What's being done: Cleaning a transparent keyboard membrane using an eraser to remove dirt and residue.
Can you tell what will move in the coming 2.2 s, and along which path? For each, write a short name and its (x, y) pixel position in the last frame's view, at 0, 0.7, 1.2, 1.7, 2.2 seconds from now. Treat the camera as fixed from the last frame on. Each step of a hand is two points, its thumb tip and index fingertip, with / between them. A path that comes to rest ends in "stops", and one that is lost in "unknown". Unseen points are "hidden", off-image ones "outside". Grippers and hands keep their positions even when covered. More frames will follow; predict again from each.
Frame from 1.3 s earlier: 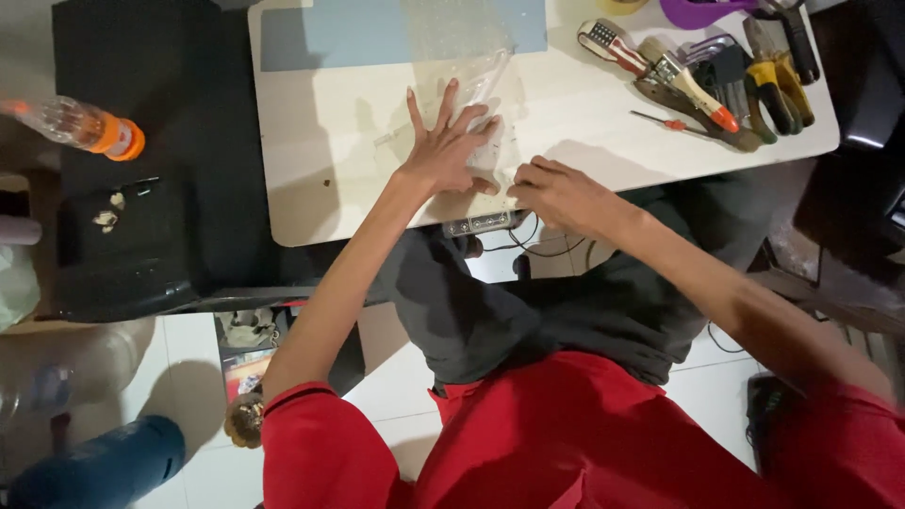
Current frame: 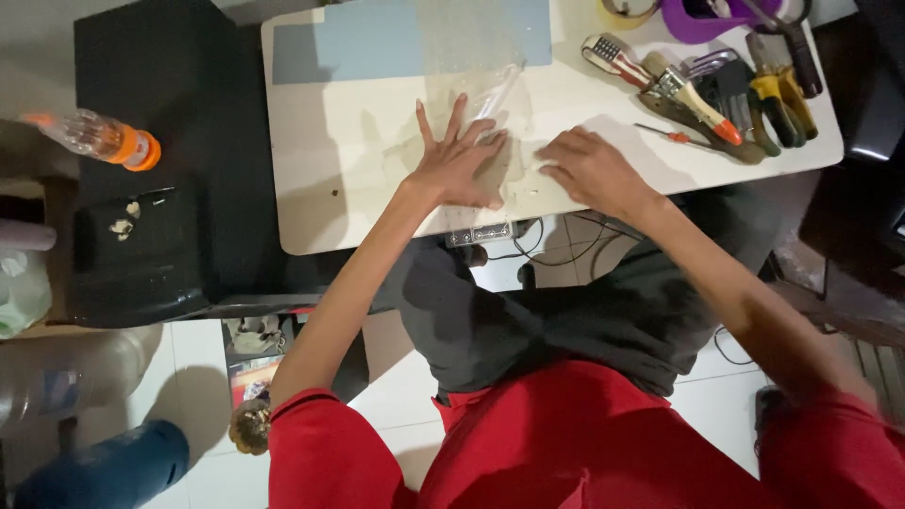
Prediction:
paintbrush with orange-tipped wooden handle: (692, 98) (694, 91) (634, 88) (540, 200) (568, 222)
left hand: (494, 212)/(501, 133) (455, 166)/(486, 137) (485, 159)/(489, 140) (452, 169)/(485, 135) (459, 163)/(488, 138)
right hand: (548, 171)/(542, 156) (720, 111)/(733, 104) (637, 91)/(656, 87) (577, 218)/(552, 194) (593, 243)/(589, 221)

